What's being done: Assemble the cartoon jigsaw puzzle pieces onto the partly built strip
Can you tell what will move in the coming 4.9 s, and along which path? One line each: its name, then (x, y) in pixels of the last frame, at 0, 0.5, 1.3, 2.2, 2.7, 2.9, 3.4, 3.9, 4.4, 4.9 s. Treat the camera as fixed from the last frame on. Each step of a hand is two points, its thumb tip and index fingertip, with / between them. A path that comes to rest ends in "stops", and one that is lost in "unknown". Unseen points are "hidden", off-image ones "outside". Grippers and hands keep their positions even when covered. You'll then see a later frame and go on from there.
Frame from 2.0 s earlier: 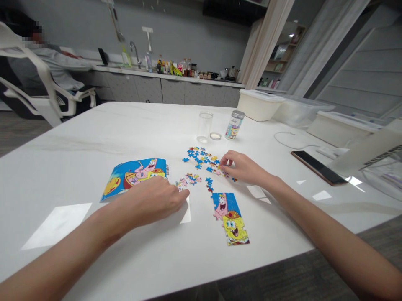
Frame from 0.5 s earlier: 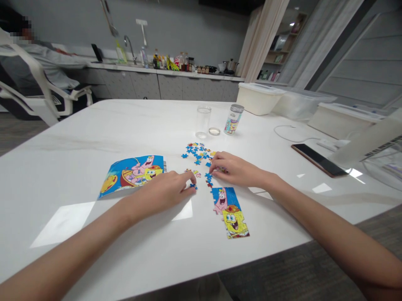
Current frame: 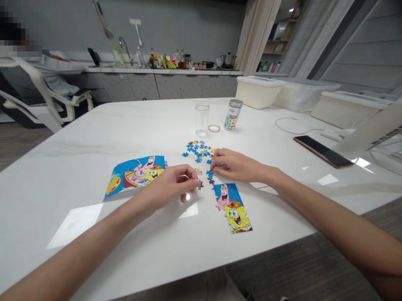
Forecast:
blue and pink puzzle piece: (200, 185) (201, 183) (205, 192) (208, 198) (212, 198) (213, 198) (212, 198) (212, 197) (213, 196) hidden
left hand: (201, 182)/(196, 186) (200, 182)/(198, 185) (207, 192)/(203, 191) (206, 195)/(209, 198) (210, 193)/(214, 199) (211, 193)/(215, 198) (207, 201)/(212, 202) (206, 209)/(215, 209) (206, 209)/(213, 208) (204, 208)/(213, 204)

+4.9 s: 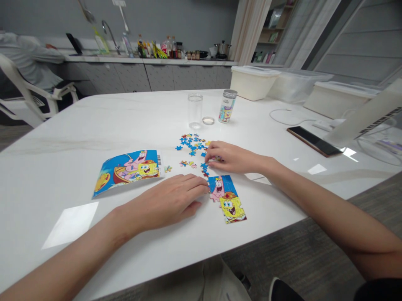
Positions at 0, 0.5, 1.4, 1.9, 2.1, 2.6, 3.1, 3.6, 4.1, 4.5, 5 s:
left hand: (198, 201)/(207, 197) (196, 200)/(207, 198) (164, 173)/(161, 177) (159, 175)/(155, 185) (161, 184)/(159, 192) unknown
right hand: (210, 164)/(207, 165) (209, 166)/(206, 167) (207, 173)/(205, 170) (209, 174)/(201, 176) (208, 172)/(202, 175) (209, 171)/(201, 172) (226, 142)/(224, 146) (221, 151)/(215, 150) (224, 148)/(221, 149) (236, 157)/(221, 152) (225, 150)/(218, 152)

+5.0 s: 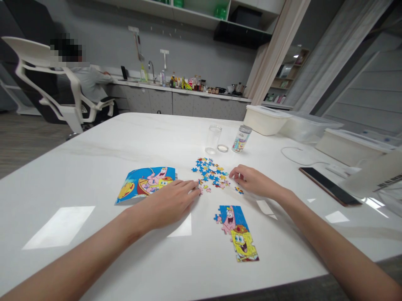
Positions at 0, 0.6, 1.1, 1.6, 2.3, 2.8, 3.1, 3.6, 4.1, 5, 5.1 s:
left hand: (193, 200)/(198, 196) (196, 202)/(197, 204) (193, 200)/(203, 199) (193, 202)/(205, 196) (195, 202)/(203, 199) (183, 188)/(179, 195) (184, 189)/(178, 198) (193, 196)/(196, 197) (193, 196)/(196, 198) (190, 197)/(192, 202) (189, 197)/(191, 202)
right hand: (238, 178)/(231, 180) (240, 180)/(233, 178) (242, 180)/(234, 179) (227, 182)/(225, 182) (225, 185)/(227, 184) (232, 182)/(233, 182) (235, 181)/(231, 183) (229, 181)/(228, 177) (230, 177)/(231, 174) stops

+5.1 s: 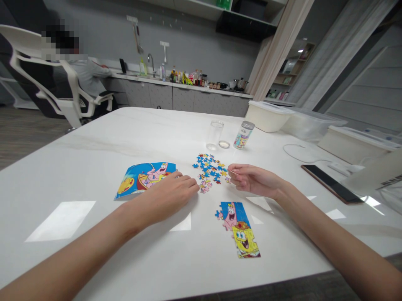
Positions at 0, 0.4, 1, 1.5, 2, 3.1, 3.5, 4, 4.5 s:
left hand: (189, 193)/(192, 199) (184, 192)/(190, 197) (190, 192)/(187, 199) (188, 195)/(190, 200) (186, 194)/(190, 203) (196, 198)/(198, 202) stops

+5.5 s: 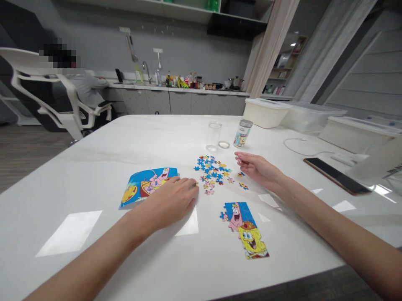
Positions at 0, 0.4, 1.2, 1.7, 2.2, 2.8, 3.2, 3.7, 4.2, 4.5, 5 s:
left hand: (194, 196)/(195, 197) (191, 197)/(194, 194) (190, 197)/(202, 188) (193, 192)/(188, 189) (201, 193)/(196, 194) (203, 192)/(205, 192) (203, 190)/(203, 192) (202, 190)/(203, 191) (206, 191)/(203, 191) (204, 189)/(202, 189) (215, 190)/(208, 187)
right hand: (237, 157)/(235, 154) (234, 166)/(231, 163) (232, 170)/(227, 168) (229, 167)/(222, 162) (243, 177)/(235, 169) (230, 164)/(225, 159) (216, 159)/(211, 155) (214, 159)/(211, 156) (217, 162)/(218, 161) (219, 170)/(221, 171) (218, 187)/(218, 191)

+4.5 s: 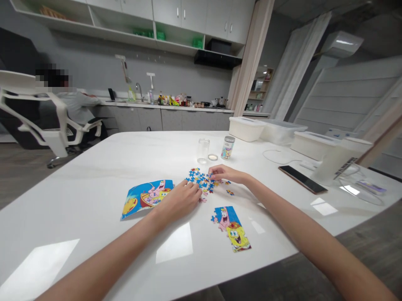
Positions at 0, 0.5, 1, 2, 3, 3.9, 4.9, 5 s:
mostly blue puzzle piece: hidden hidden hidden hidden (209, 179) (213, 202) (213, 209) (213, 209)
left hand: (198, 197)/(196, 197) (207, 196)/(201, 195) (206, 194)/(200, 196) (212, 223)/(188, 205) (214, 226)/(195, 208) (205, 225)/(216, 229) stops
right hand: (209, 179)/(211, 180) (209, 193)/(210, 197) (207, 191)/(213, 198) (224, 170)/(223, 171) (211, 179)/(206, 179) (213, 200)/(210, 201) (215, 207)/(211, 209) (215, 207)/(211, 210)

